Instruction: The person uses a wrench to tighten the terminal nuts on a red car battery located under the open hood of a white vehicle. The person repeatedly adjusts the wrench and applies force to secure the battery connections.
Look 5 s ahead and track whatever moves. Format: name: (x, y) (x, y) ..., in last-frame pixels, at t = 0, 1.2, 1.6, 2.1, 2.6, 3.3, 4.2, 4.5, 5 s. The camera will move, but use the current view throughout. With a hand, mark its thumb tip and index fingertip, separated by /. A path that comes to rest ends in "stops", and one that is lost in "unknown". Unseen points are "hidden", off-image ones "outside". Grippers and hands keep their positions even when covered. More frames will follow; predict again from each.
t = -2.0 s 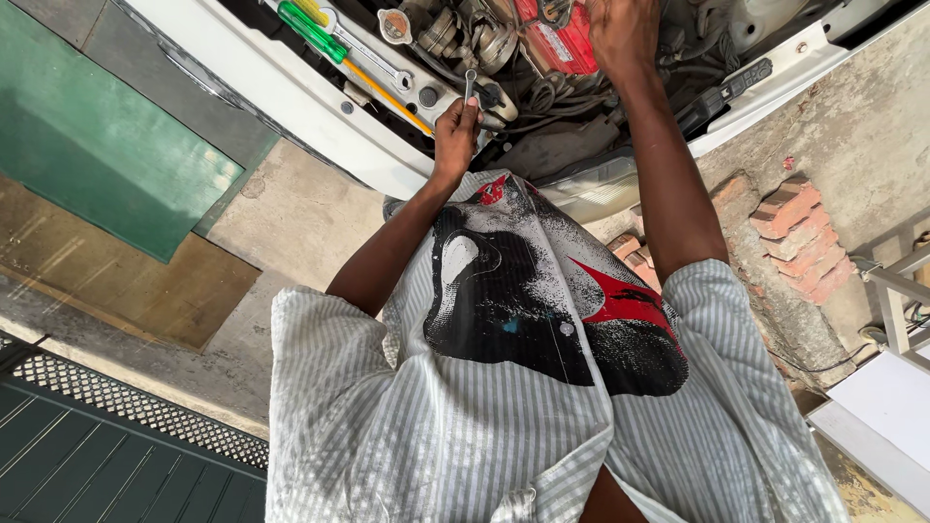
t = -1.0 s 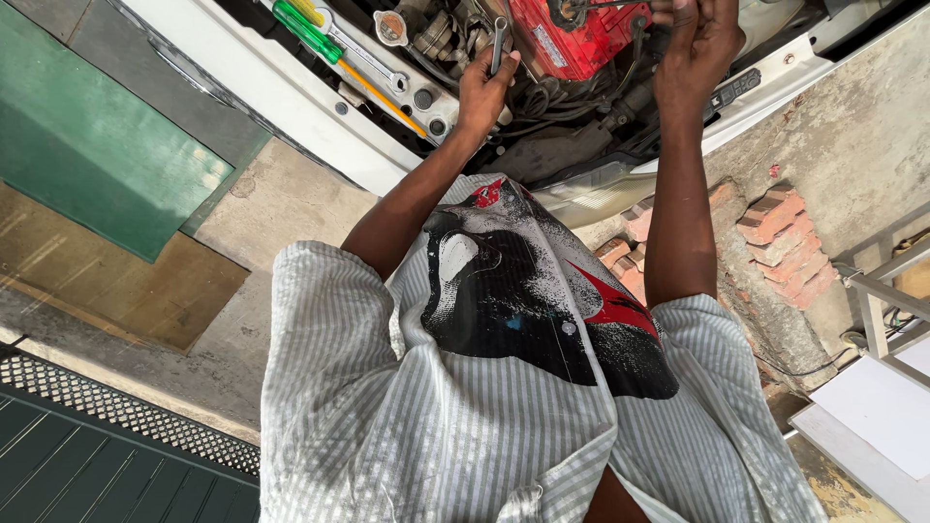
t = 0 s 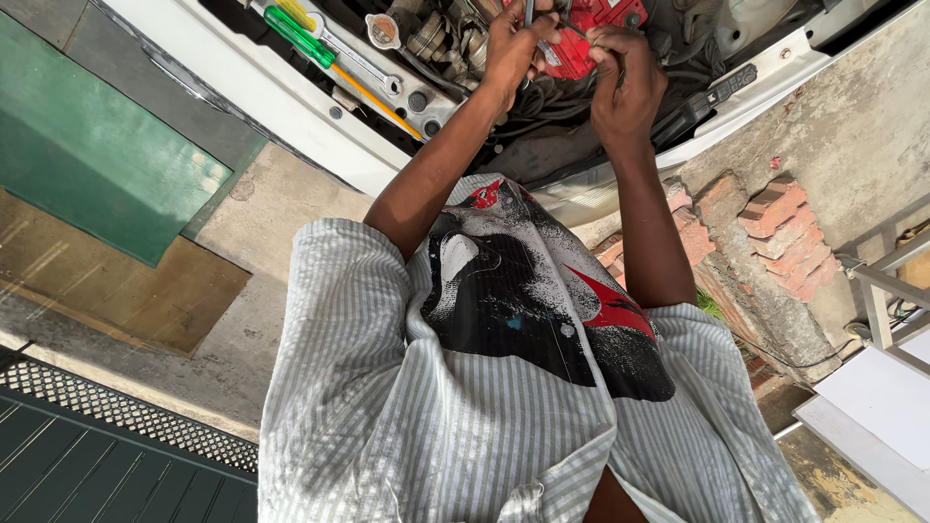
small metal wrench: (527, 13) (514, 6) (513, 10) (505, 4) (503, 2) outside (500, 1) (579, 12) (610, 4)
left hand: (548, 19)/(544, 7) (538, 5)/outside (554, 9)/(533, 22) (550, 7)/outside (548, 14)/(512, 12) (551, 9)/(520, 19) (530, 2)/outside (557, 30)/(563, 16) (559, 24)/outside
right hand: (601, 46)/(603, 45) (557, 16)/(560, 16) (559, 25)/(560, 19) (551, 16)/(554, 16) outside outside outside (583, 30)/(570, 25) (598, 26)/(583, 27)

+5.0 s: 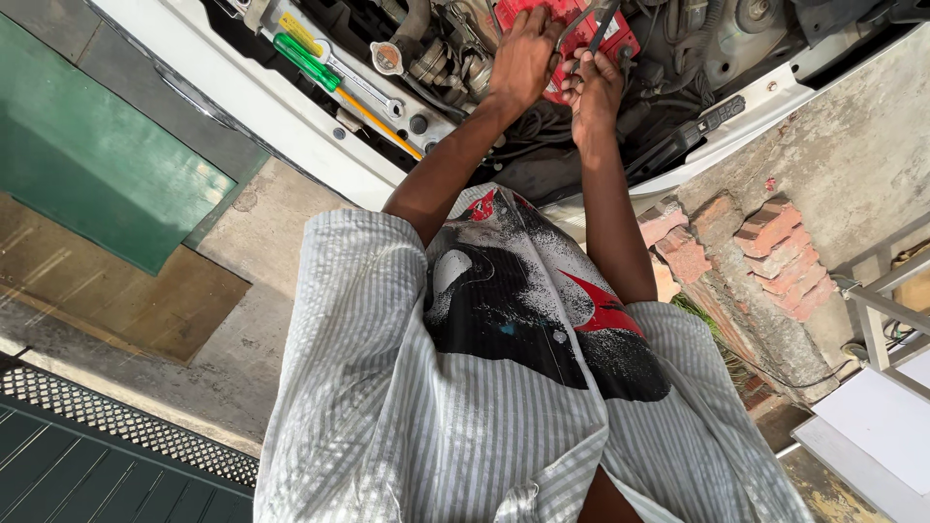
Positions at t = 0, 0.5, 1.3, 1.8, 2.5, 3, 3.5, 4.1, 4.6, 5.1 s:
small metal wrench: (600, 32) (596, 26) (617, 35) (655, 28) (603, 26) (590, 29) (656, 24) (644, 30) (596, 44) (522, 35)
left hand: (552, 49)/(558, 24) (548, 68)/(552, 40) (548, 73)/(552, 35) (549, 70)/(551, 43) (549, 71)/(551, 45) (549, 69)/(551, 45) (548, 72)/(548, 47) (548, 73)/(549, 46) (589, 68)/(580, 35) (539, 49)/(526, 50)
right hand: (589, 52)/(575, 53) (586, 41)/(573, 44) (620, 51)/(612, 61) (657, 43)/(663, 26) (580, 56)/(602, 33) (573, 58)/(599, 26) (647, 59)/(651, 32) (647, 49)/(656, 35) (612, 61)/(606, 53) unknown

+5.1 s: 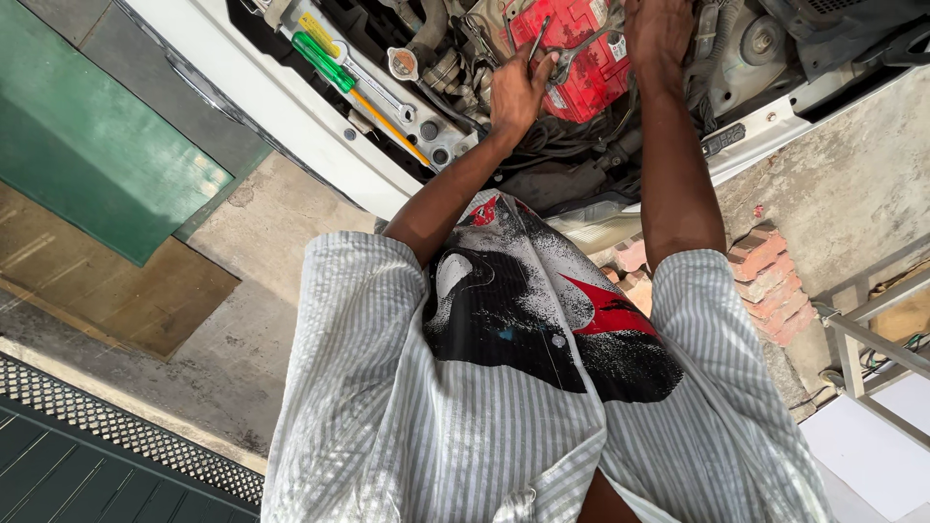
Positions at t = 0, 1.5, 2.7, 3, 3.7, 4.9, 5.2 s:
small metal wrench: (538, 41) (548, 40) (510, 42) (489, 55) (442, 85) (465, 92) (465, 94)
left hand: (554, 56)/(540, 56) (558, 66)/(544, 40) (573, 81)/(551, 29) (563, 73)/(543, 21) (454, 99)/(450, 85) (472, 107)/(472, 93) (472, 109)/(473, 95)

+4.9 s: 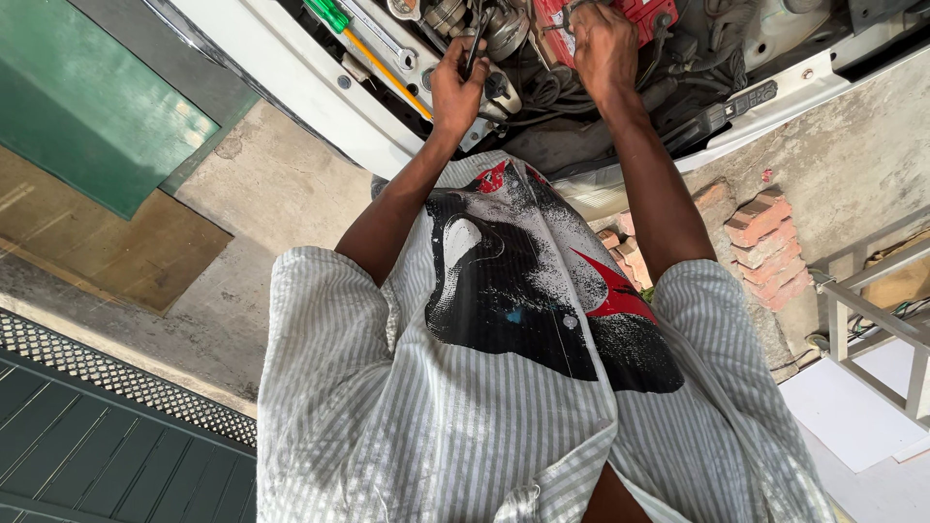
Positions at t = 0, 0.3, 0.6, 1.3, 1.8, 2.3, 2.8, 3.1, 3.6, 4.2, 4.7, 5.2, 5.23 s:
small metal wrench: (475, 44) (474, 46) (476, 48) (477, 48) (476, 49) (553, 46) (584, 51) (578, 43) (583, 38) (553, 31) (551, 14) outside outside
left hand: (483, 61)/(482, 45) (482, 64)/(483, 48) (481, 64)/(483, 48) (482, 65)/(483, 52) (481, 64)/(482, 52) (535, 60)/(543, 54) (579, 58)/(577, 50) (581, 51)/(579, 59) (588, 51)/(587, 61) (551, 46)/(546, 56) (517, 35)/(508, 37) (508, 27)/(503, 23) (508, 25)/(503, 21)
right hand: (581, 23)/(579, 20) (584, 16)/(577, 15) (584, 15)/(578, 13) (573, 11)/(577, 10) (577, 13)/(583, 12) (562, 80)/(559, 76) (588, 71)/(582, 71) (585, 66)/(580, 70) (599, 54)/(599, 63) (538, 72)/(528, 78) (530, 99)/(524, 96) (534, 114)/(530, 108) (535, 112)/(531, 106)

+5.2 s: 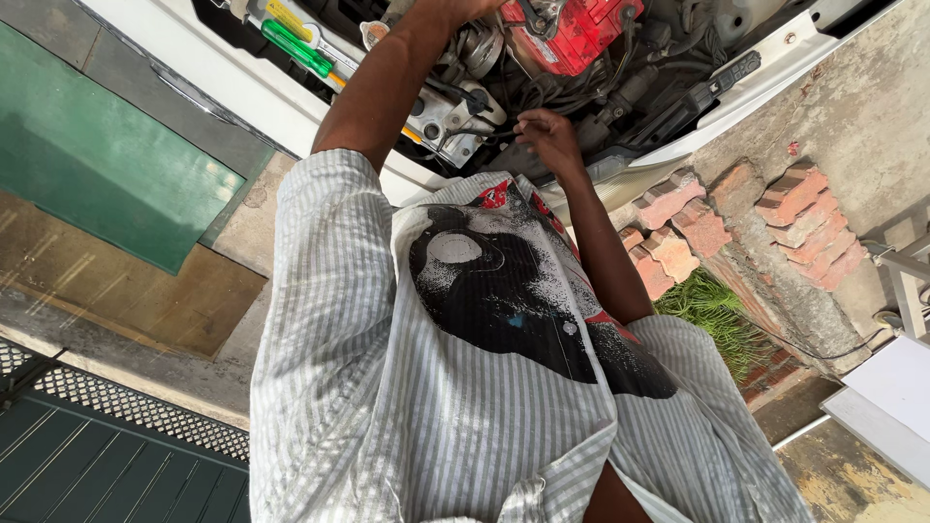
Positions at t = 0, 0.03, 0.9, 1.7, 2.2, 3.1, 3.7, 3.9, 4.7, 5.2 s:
small metal wrench: (526, 10) (525, 10) (511, 29) (489, 16) (439, 41) (464, 28) (460, 28) (457, 25) (500, 24) (484, 24)
left hand: (489, 45)/(485, 42) (489, 43)/(485, 40) (502, 42)/(502, 20) (481, 23)/(469, 20) (444, 47)/(444, 55) (478, 17)/(485, 23) (470, 17)/(476, 23) (466, 17)/(470, 20) (514, 30)/(513, 47) (513, 28)/(511, 36)
right hand: (525, 122)/(521, 117) (526, 120)/(522, 115) (541, 26)/(541, 15) (541, 30)/(537, 6) (534, 25)/(535, 20) (531, 24)/(532, 21) (529, 27)/(532, 23) (527, 26)/(532, 23) (530, 25)/(534, 20) (527, 34)/(531, 26)

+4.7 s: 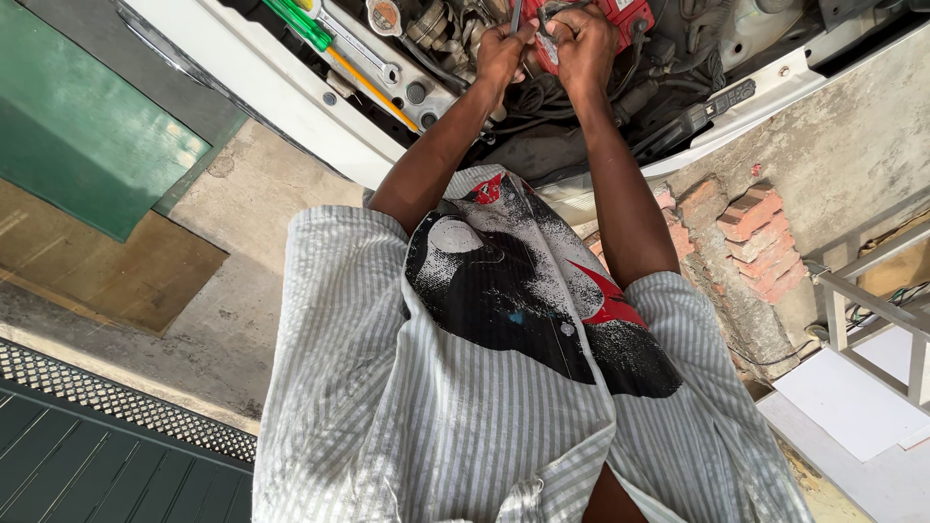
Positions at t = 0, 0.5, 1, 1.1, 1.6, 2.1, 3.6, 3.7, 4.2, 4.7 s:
small metal wrench: (516, 16) (497, 14) (497, 9) (495, 8) (497, 7) (498, 9) (501, 4) (503, 6) (506, 3) hidden
left hand: (530, 24)/(526, 42) (525, 23)/(522, 30) (523, 18)/(523, 22) (527, 18)/(523, 23) (528, 23)/(524, 26) (525, 26)/(524, 26) (529, 23)/(529, 20) (529, 24)/(529, 21) (537, 15)/(534, 20) (533, 22)/(531, 31)
right hand: (550, 22)/(554, 17) (546, 30)/(550, 23) (549, 26)/(561, 19) (545, 23)/(562, 16) (549, 27)/(562, 13) (546, 25)/(562, 16) (545, 34)/(560, 35) (550, 37)/(563, 25) (545, 24)/(557, 28) (543, 38)/(561, 19)

